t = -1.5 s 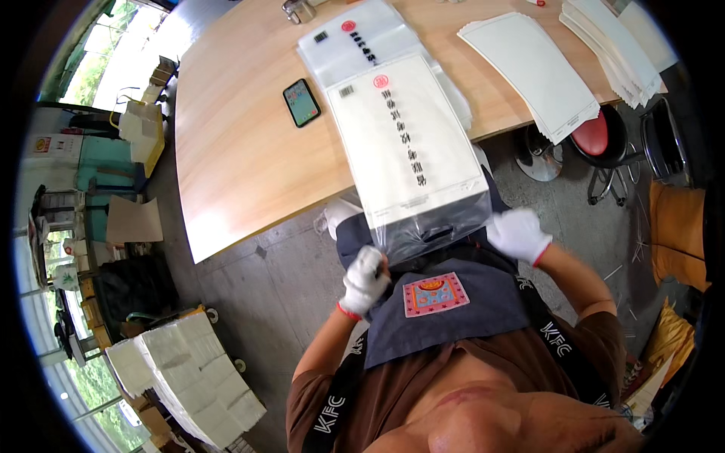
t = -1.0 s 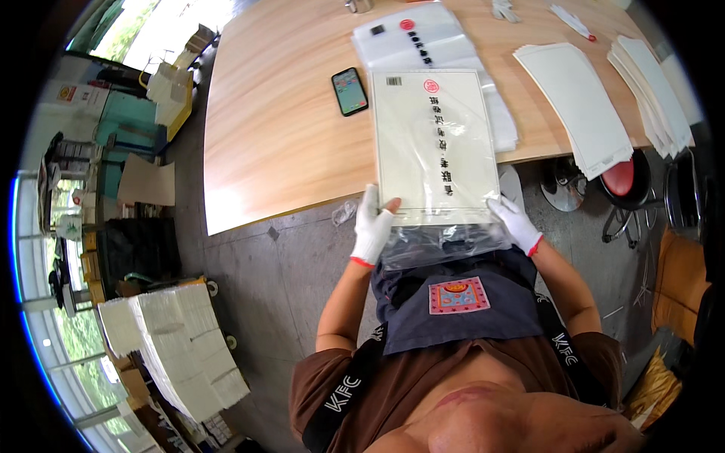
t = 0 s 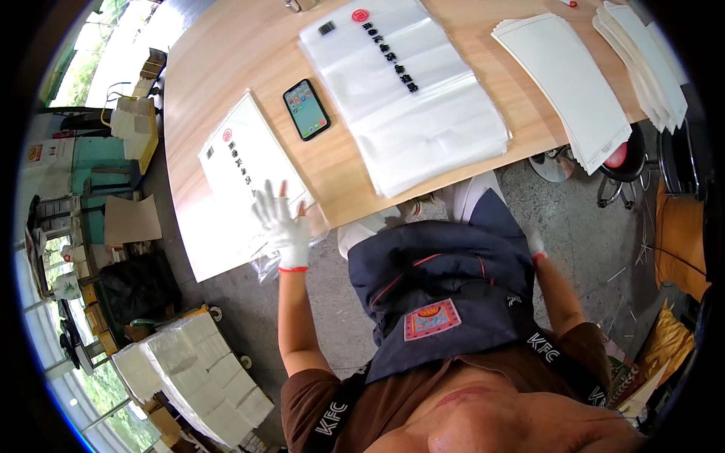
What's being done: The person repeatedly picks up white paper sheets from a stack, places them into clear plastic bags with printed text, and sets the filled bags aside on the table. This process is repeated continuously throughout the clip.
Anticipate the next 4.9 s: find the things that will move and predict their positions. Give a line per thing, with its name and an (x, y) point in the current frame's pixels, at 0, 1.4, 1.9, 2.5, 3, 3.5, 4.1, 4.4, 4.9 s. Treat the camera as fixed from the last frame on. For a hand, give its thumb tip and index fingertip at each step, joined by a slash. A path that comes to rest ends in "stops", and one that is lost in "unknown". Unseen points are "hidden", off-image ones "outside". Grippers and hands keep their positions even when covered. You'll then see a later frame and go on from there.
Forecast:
left hand: (297, 203)/(284, 182) (362, 214)/(351, 194) (366, 208)/(359, 192) (362, 250)/(352, 255) (364, 303)/(358, 297) outside (378, 177)/(362, 164) (391, 169)/(378, 152) (439, 142)/(427, 136)
right hand: (526, 222)/(525, 217) (492, 242)/(494, 242) (510, 251)/(513, 253) (508, 209)/(518, 207) (523, 252)/(528, 246) (484, 112)/(497, 104) (595, 147)/(586, 143) (576, 138)/(569, 132) (536, 176)/(520, 190)

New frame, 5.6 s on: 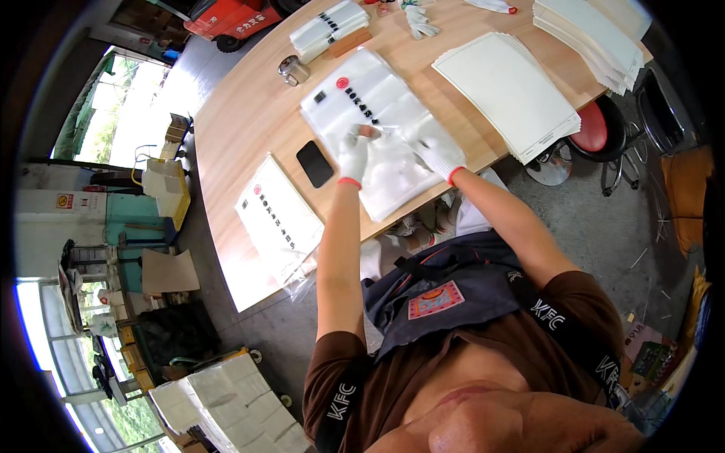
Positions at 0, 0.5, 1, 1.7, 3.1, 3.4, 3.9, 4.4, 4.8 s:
clear plastic bag with printed text: (374, 127) (378, 127) (387, 148) (389, 152) (363, 157) (394, 145) (406, 185) (426, 218) (414, 194)
white paper sheet: (507, 93) (507, 93) (507, 93) (495, 141) (444, 196) (407, 148) (415, 195) (426, 216) (414, 192)
left hand: (368, 130)/(370, 128) (432, 145)/(441, 134) (442, 174)/(443, 167) (461, 164)/(463, 160) (417, 238)/(429, 223) (473, 210)/(491, 192) (426, 248)/(427, 239) (415, 311)/(409, 315) (399, 279)/(399, 279)
right hand: (413, 144)/(414, 154) (407, 140)/(405, 138) (502, 172)/(494, 161) (498, 197)/(503, 181) (452, 182)/(449, 182) (425, 162)/(415, 141) (481, 202)/(485, 188) (509, 276)/(520, 279) (497, 228)/(507, 229)

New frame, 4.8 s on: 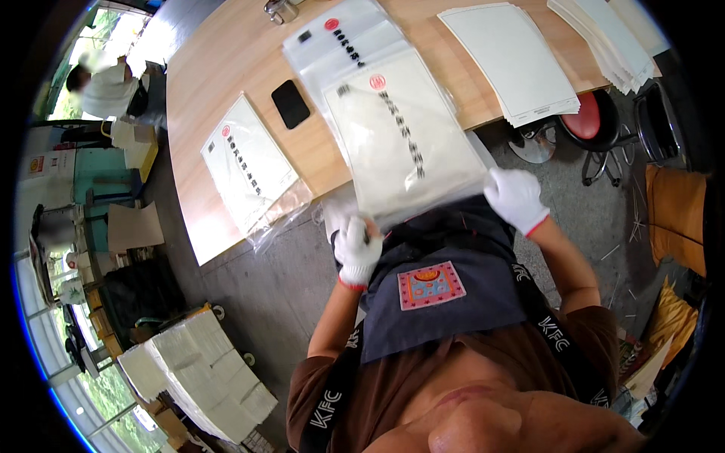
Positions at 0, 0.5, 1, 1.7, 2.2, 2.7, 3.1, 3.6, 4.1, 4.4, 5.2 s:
clear plastic bag with printed text: (406, 138) (394, 145) (252, 151) (254, 164) stops
white paper sheet: (406, 136) (394, 143) (250, 147) (253, 160) stops
clear plastic bag with printed text: (346, 48) (346, 48) (346, 48) (346, 48) (371, 76) (379, 76) (377, 77) (431, 97) (397, 84) (405, 90) (394, 101)
white paper sheet: (510, 61) (510, 61) (510, 61) (510, 61) (510, 61) (510, 61) (510, 61) (510, 61) (512, 59) (519, 62) (474, 107)
left hand: (374, 232)/(374, 231) (363, 212)/(349, 201) (241, 215)/(224, 201) (250, 216)/(237, 209) (391, 121)/(385, 111) (374, 97)/(375, 97) (350, 57)/(348, 47) (481, 168)/(492, 161) (438, 118)/(441, 112) (474, 110)/(474, 111) (472, 174)/(460, 127)
right hand: (487, 191)/(497, 195) (463, 177)/(462, 175) (321, 155)/(327, 157) (323, 217)/(325, 218) (395, 197)/(395, 198) (388, 98)/(388, 107) (418, 103)/(423, 121) (412, 133)/(411, 133) (516, 127)/(516, 115) (515, 123)/(517, 114) (473, 132)/(469, 127)

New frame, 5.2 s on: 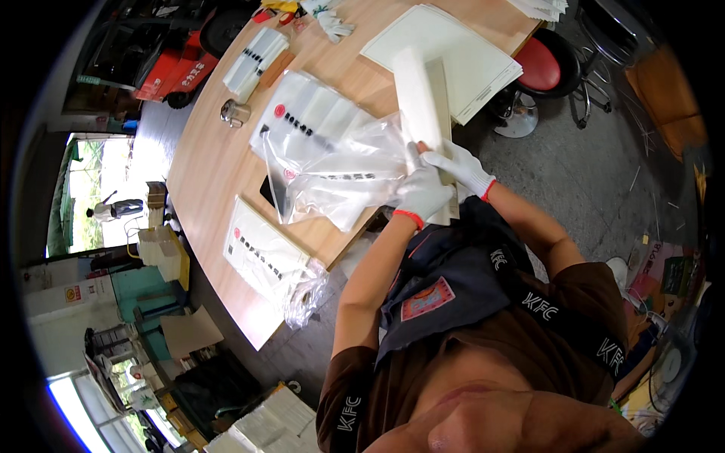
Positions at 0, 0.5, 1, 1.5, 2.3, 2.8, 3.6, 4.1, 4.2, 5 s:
clear plastic bag with printed text: (334, 176) (317, 171) (284, 193) (327, 174) (379, 219) (358, 191) (256, 262) (263, 257) stops
white paper sheet: (426, 127) (356, 124) (396, 190) (366, 173) (380, 215) (360, 185) (254, 258) (261, 253) (267, 248) (263, 253)
clear plastic bag with printed text: (308, 122) (308, 122) (308, 122) (308, 122) (308, 122) (308, 122) (308, 122) (308, 122) (308, 122) (320, 156)
left hand: (449, 191)/(421, 153) (267, 171)/(274, 150) (390, 242)/(388, 231) (403, 187)/(407, 175) (409, 306)/(401, 310) (373, 262)/(365, 260) (279, 299)/(269, 299) (285, 296)/(272, 293) (281, 291)/(264, 287) (342, 164)/(344, 165)
right hand: (431, 153)/(430, 147) (433, 163)/(428, 148) (409, 175)/(403, 178) (390, 200)/(378, 177) (483, 241)/(496, 236) (456, 182)/(458, 176) (297, 248)/(311, 242) (330, 268)/(341, 266) (353, 274)/(362, 277) (351, 171)/(355, 176)

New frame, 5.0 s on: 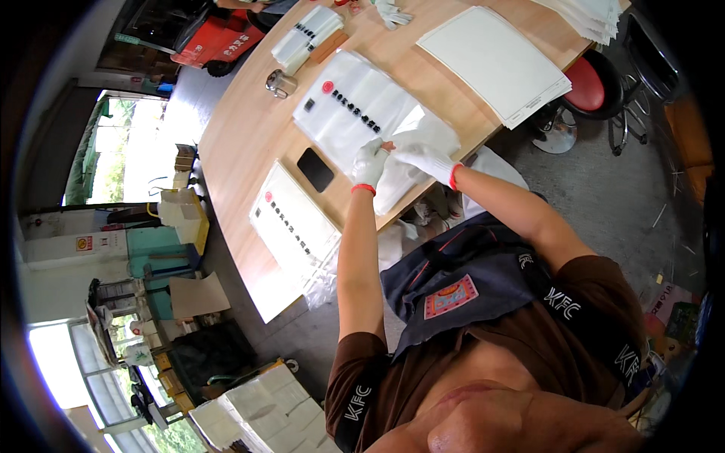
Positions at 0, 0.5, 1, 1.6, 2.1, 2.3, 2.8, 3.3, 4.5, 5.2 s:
clear plastic bag with printed text: (376, 130) (373, 128) (405, 140) (378, 130) (378, 145) (383, 154) (375, 163) (328, 166) (423, 206) (418, 172)
white paper sheet: (494, 65) (494, 65) (494, 65) (500, 61) (485, 129) (486, 137) (415, 135) (447, 183) (421, 202) (416, 168)
left hand: (389, 145)/(390, 147) (337, 112)/(334, 103) (480, 189)/(487, 179) (452, 139)/(455, 130) (449, 149)/(450, 136) (467, 173)/(453, 140) (319, 143)/(325, 120) (403, 224)/(399, 213) (427, 297)/(418, 297) (400, 242)/(392, 240)
right hand: (398, 153)/(400, 160) (432, 139)/(444, 147) (424, 169)/(422, 171) (516, 126)/(511, 114) (523, 146)/(521, 136) (497, 146)/(488, 139) (495, 174)/(495, 161) (452, 169)/(453, 172) (515, 251)/(525, 250) (495, 183)/(496, 191)

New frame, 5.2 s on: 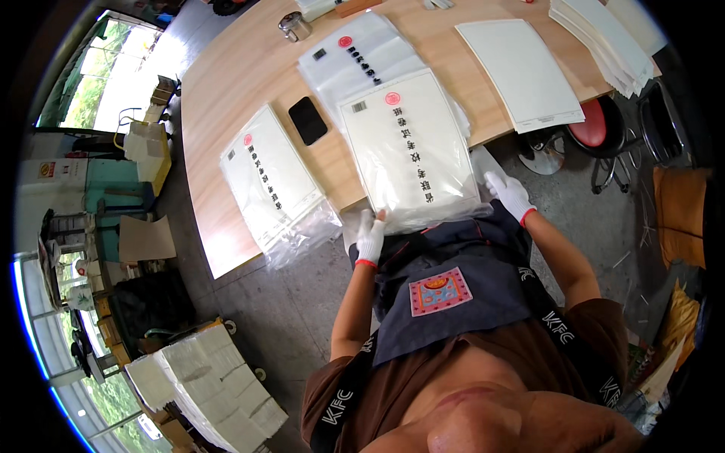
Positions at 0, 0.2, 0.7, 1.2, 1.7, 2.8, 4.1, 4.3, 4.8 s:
clear plastic bag with printed text: (410, 153) (400, 162) (269, 175) stops
white paper sheet: (410, 148) (398, 156) (267, 169) stops
clear plastic bag with printed text: (360, 59) (360, 59) (360, 59) (360, 59) (382, 94) (426, 123) (372, 132) (390, 139) (363, 127)
white paper sheet: (521, 74) (521, 74) (521, 74) (521, 74) (521, 74) (521, 74) (469, 133) (477, 122) (415, 128)
left hand: (377, 219)/(368, 216) (368, 213)/(354, 198) (265, 231)/(256, 223) (312, 177)/(302, 164) (390, 125)/(392, 126) (489, 176)/(497, 168) (454, 146)/(449, 123) (483, 185)/(471, 141) (351, 124)/(351, 79)
right hand: (486, 181)/(484, 189) (462, 191)/(455, 191) (307, 186)/(320, 187) (392, 227)/(393, 228) (424, 180)/(423, 182) (446, 167)/(439, 157) (507, 145)/(494, 137) (484, 147)/(482, 141) (481, 156)/(480, 145)

